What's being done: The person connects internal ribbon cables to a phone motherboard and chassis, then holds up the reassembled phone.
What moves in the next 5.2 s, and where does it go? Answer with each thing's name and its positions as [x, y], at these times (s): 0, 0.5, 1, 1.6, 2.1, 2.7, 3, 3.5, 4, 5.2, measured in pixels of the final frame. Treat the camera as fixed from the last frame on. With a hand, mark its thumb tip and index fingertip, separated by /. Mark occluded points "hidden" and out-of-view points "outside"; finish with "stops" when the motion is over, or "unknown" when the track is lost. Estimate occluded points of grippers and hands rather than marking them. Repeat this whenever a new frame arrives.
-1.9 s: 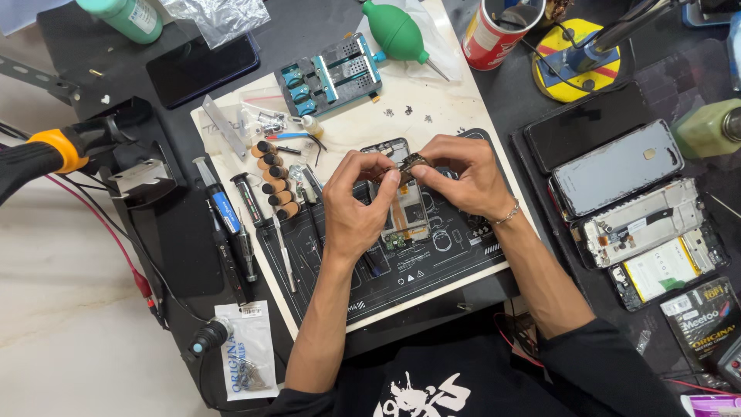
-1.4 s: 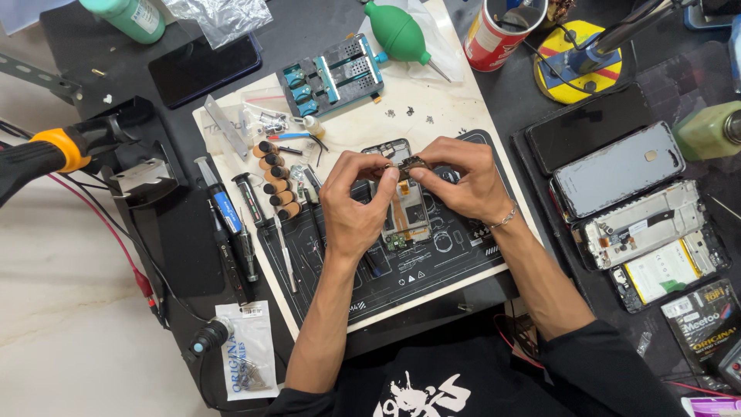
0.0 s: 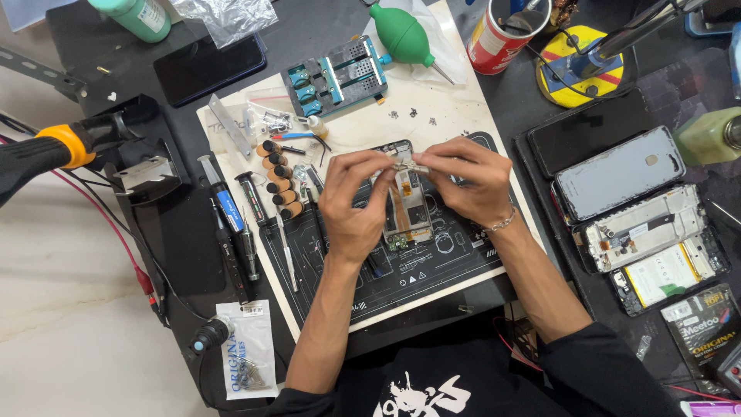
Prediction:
phone motherboard with copper shielding: [408, 166] [402, 164] [407, 182] [409, 186] [414, 190] [421, 188] [423, 186] [421, 185] [387, 161] [364, 172]
left hand: [393, 171]/[389, 160] [377, 164]/[376, 154] [385, 188]/[380, 170] [383, 192]/[380, 173] [390, 203]/[396, 181] [400, 211]/[405, 191] [406, 209]/[402, 185] [403, 207]/[399, 183] [359, 158]/[361, 153] [337, 161]/[339, 157]
right hand: [423, 167]/[416, 150] [416, 181]/[412, 137] [422, 192]/[415, 146] [428, 206]/[419, 154] [429, 198]/[419, 158] [433, 184]/[432, 172] [436, 186]/[443, 180] [435, 185]/[440, 183] [421, 166]/[419, 153] [399, 156]/[396, 147]

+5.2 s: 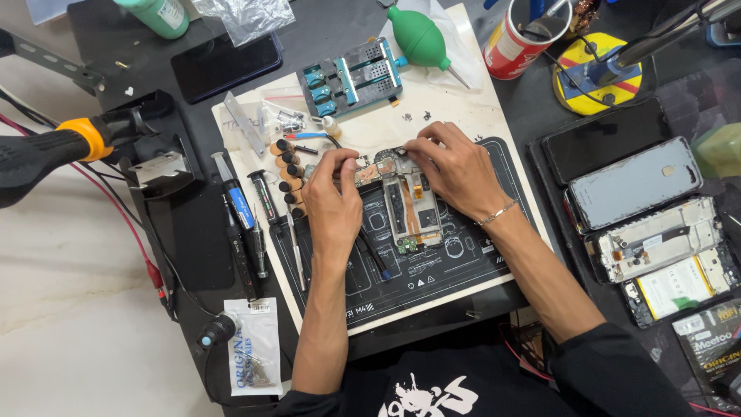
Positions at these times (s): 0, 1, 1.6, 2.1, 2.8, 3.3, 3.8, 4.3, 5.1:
phone motherboard with copper shielding: [376, 170] [398, 157] [399, 156] [399, 157] [390, 152] [385, 150] [384, 150] [387, 150] [401, 151]
small black camera module: [401, 152] [431, 125] [430, 127] [430, 128] [432, 127] [432, 127] [433, 127] [432, 127] [425, 138]
left hand: [350, 158]/[352, 155] [375, 146]/[376, 142] [375, 147]/[377, 143] [373, 148]/[376, 144] [364, 151]/[369, 140] [358, 157]/[371, 135] [358, 154]/[370, 137] [362, 147]/[365, 139] [379, 150]/[386, 130]
right hand: [412, 156]/[409, 146] [442, 127]/[443, 125] [440, 129]/[442, 125] [441, 129]/[442, 126] [442, 130]/[444, 126] [443, 130]/[445, 125] [443, 129]/[445, 125] [443, 130]/[445, 126] [436, 140]/[437, 135]

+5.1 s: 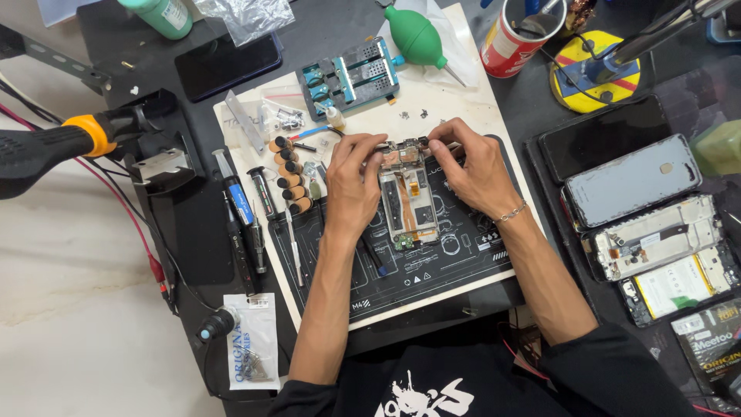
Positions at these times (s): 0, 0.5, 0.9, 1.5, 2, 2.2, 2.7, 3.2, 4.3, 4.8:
phone motherboard with copper shielding: [399, 155] [400, 159] [399, 159] [404, 157] [403, 159] [402, 158] [403, 158] [397, 156] [399, 160] [364, 150]
left hand: [378, 154]/[384, 134] [390, 174]/[382, 144] [390, 174]/[381, 144] [390, 176]/[396, 142] [390, 175]/[388, 142] [390, 175]/[387, 143] [391, 175]/[394, 144] [390, 175]/[391, 145] [392, 173]/[381, 159] [351, 157]/[346, 142]

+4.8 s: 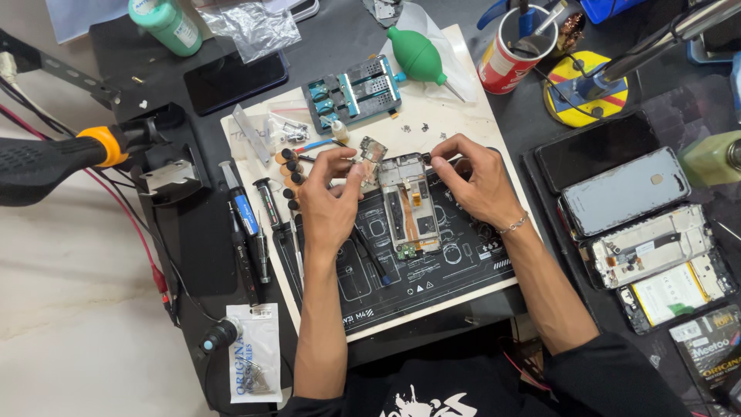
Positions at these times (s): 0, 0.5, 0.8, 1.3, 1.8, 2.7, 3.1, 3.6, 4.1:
phone motherboard with copper shielding: [369, 162] [354, 166] [356, 162] stops
small black camera module: [426, 159] [419, 173] [418, 172] [421, 169] [427, 172] [429, 179] [430, 178] [449, 180] [533, 192]
left hand: [358, 167]/[354, 153] [353, 169]/[345, 164] [356, 169]/[343, 165] [396, 180]/[389, 168] [405, 185]/[400, 179] [411, 180]/[409, 176] [407, 183]/[408, 176] [420, 181]/[422, 173] [503, 182]/[506, 172]
right hand: [436, 161]/[436, 156] [430, 174]/[432, 168] [428, 173]/[430, 167] [429, 174]/[433, 166] [434, 175]/[438, 168] [439, 181]/[439, 176] [439, 183]/[438, 175] [456, 186]/[459, 173] [539, 200]/[544, 189]

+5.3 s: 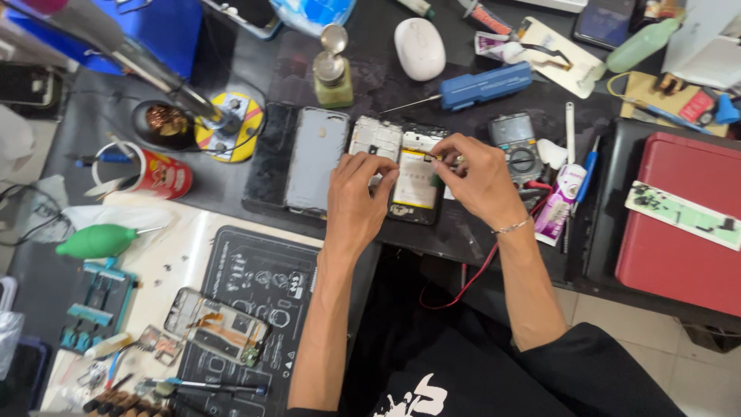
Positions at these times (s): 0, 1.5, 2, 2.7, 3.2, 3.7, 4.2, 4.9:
small black camera module: [428, 158] [439, 145] [434, 149] [437, 151] hidden hidden hidden hidden
left hand: [395, 174]/[393, 170] [418, 148]/[419, 143] [416, 150]/[417, 145] [410, 154]/[409, 149] [338, 187]/[332, 193] [221, 330]/[223, 343] [179, 374]/[171, 368] [193, 360]/[177, 361]
right hand: [436, 164]/[438, 152] [444, 155]/[447, 143] [440, 152]/[442, 146] [444, 152]/[446, 142] [406, 165]/[409, 163] [263, 290]/[280, 285] [221, 340]/[198, 335] [221, 335]/[212, 330]

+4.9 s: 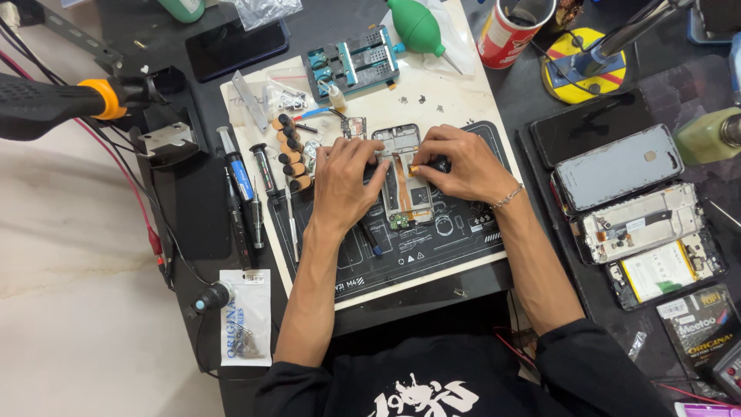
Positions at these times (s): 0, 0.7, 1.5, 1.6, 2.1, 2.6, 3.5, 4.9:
left hand: [387, 163]/[382, 151] [396, 174]/[382, 163] [389, 176]/[385, 166] [389, 175]/[385, 166] [393, 189]/[394, 183] [406, 209]/[410, 201] [414, 208]/[416, 200] [413, 204]/[422, 196]
right hand: [419, 173]/[419, 162] [419, 178]/[418, 155] [426, 206]/[409, 198] [428, 207]/[407, 197] [430, 199]/[420, 191] [433, 198]/[427, 187] [434, 200]/[439, 186] [435, 196]/[437, 187]

